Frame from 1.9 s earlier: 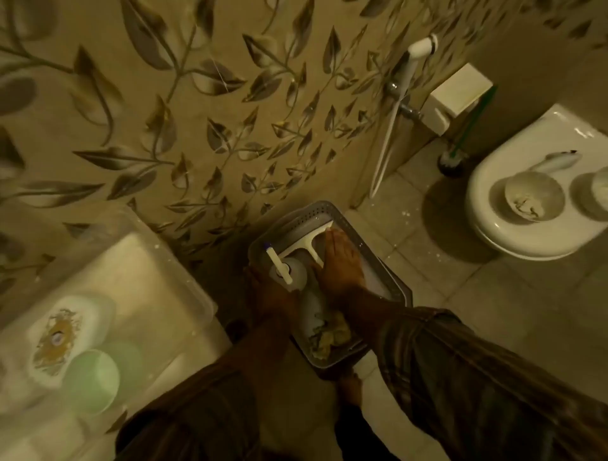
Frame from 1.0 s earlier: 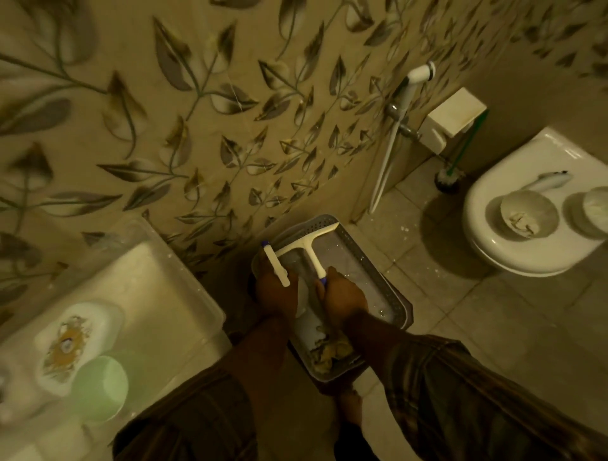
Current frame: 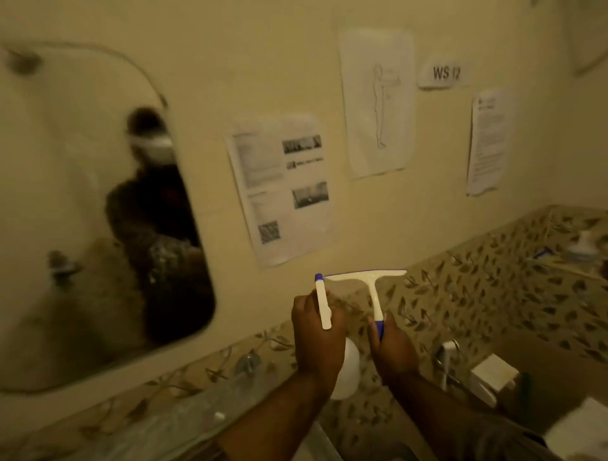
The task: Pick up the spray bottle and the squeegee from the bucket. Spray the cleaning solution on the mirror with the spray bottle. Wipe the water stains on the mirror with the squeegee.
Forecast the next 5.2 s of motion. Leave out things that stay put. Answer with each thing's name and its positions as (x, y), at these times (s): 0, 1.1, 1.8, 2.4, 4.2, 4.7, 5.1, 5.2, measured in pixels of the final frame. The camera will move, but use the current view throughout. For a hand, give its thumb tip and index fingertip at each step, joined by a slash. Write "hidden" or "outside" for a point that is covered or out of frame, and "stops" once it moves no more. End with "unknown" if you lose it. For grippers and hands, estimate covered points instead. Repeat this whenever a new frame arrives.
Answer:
white spray bottle with blue nozzle: (334, 347) outside (22, 279) (41, 304) (44, 308) outside outside outside
white squeegee with blue grip: (375, 300) (81, 92) (138, 197) (197, 348) hidden (123, 129) (58, 74) (46, 75)
left hand: (338, 302)/(330, 294) outside (11, 172)/(34, 193) (30, 195)/(43, 212) (37, 188)/(67, 217) outside outside outside
right hand: (370, 321)/(377, 327) (71, 115)/(99, 127) (130, 227)/(135, 222) (186, 375)/(205, 364) unknown

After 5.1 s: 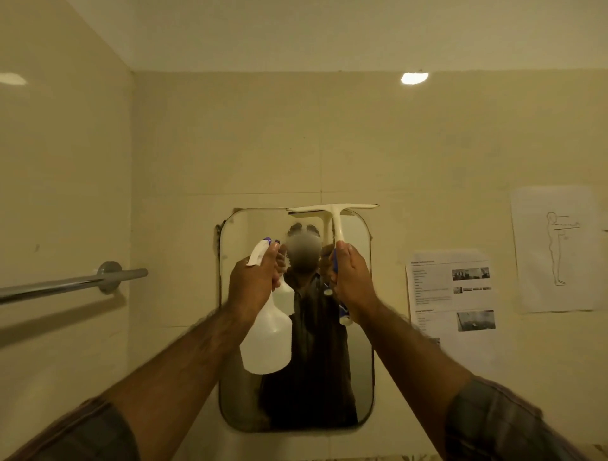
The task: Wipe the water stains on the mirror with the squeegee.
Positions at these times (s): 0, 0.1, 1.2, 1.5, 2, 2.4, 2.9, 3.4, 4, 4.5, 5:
white spray bottle with blue nozzle: (266, 321) (264, 317) (249, 337) (237, 350) (209, 341) (192, 336) (193, 339) (205, 351) (211, 336) (216, 334) (208, 351)
white squeegee with blue grip: (338, 230) (331, 230) (315, 405) (312, 442) (271, 236) (254, 229) (254, 248) (250, 412) (296, 258) (281, 248) (280, 414)
left hand: (271, 243)/(275, 262) (266, 240)/(271, 259) (253, 260)/(257, 279) (246, 270)/(247, 289) (216, 260)/(224, 280) (205, 260)/(212, 283) (199, 266)/(208, 284) (208, 276)/(216, 294) (218, 256)/(226, 278) (225, 257)/(232, 276) (219, 273)/(224, 293)
right hand: (340, 243)/(327, 257) (332, 244)/(320, 258) (316, 438)/(315, 442) outside (266, 248)/(258, 264) (249, 241)/(250, 254) (245, 269)/(245, 273) (243, 444)/(240, 457) (293, 276)/(281, 288) (277, 267)/(272, 273) (280, 456)/outside

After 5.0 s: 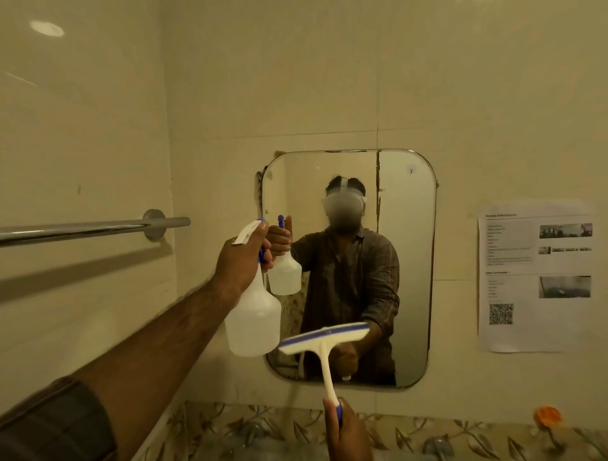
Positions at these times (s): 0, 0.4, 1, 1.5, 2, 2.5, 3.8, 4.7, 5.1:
white spray bottle with blue nozzle: (254, 302) (267, 295) (303, 278) (303, 292) (304, 311) (310, 298) (272, 306) (250, 309) (235, 319)
white squeegee with blue grip: (326, 368) (366, 324) (390, 180) (382, 334) (393, 416) (445, 188) (376, 281) (330, 355) (320, 321)
left hand: (262, 222)/(268, 244) (280, 212)/(283, 238) (316, 189)/(323, 210) (312, 209)/(320, 230) (314, 224)/(319, 245) (327, 209)/(335, 231) (282, 223)/(289, 244) (255, 233)/(264, 252) (248, 239)/(254, 265)
right hand: (326, 406)/(325, 414) (349, 362)/(337, 377) (390, 198)/(376, 213) (378, 361)/(371, 371) (395, 446)/(396, 441) (442, 204)/(417, 221) (372, 313)/(360, 321) (330, 392)/(327, 384) (313, 350)/(304, 354)

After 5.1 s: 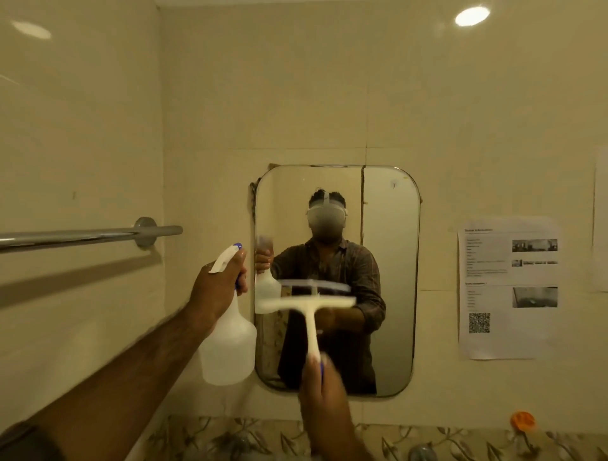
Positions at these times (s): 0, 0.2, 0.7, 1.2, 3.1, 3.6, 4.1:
white spray bottle with blue nozzle: (228, 329) (224, 322) (197, 329) (196, 352) (247, 328) (263, 333) (274, 341)
white squeegee with blue grip: (312, 331) (305, 210) (277, 256) hidden (380, 192) (365, 351) (398, 338)
left hand: (243, 250)/(248, 275) (239, 241)/(244, 266) (210, 246)/(220, 267) (212, 266)/(222, 285) (255, 251)/(261, 265) (269, 256)/(275, 273) (286, 260)/(289, 280)
right hand: (304, 360)/(295, 364) (300, 228)/(287, 246) (275, 280)/(271, 286) unknown

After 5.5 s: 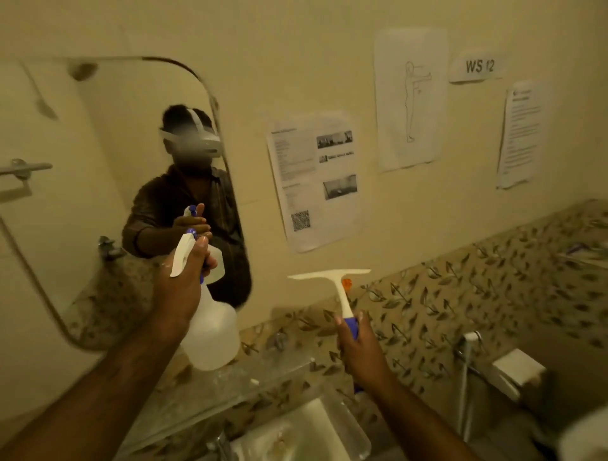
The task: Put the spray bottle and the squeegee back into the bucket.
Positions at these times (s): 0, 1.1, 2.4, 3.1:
white spray bottle with blue nozzle: (205, 312) (409, 401) outside outside
white squeegee with blue grip: (344, 299) (443, 434) outside outside
left hand: (199, 235)/(210, 242) (419, 380)/(400, 376) outside/(389, 447) outside/(382, 451)
right hand: (335, 318)/(338, 326) (449, 453)/(453, 455) outside outside

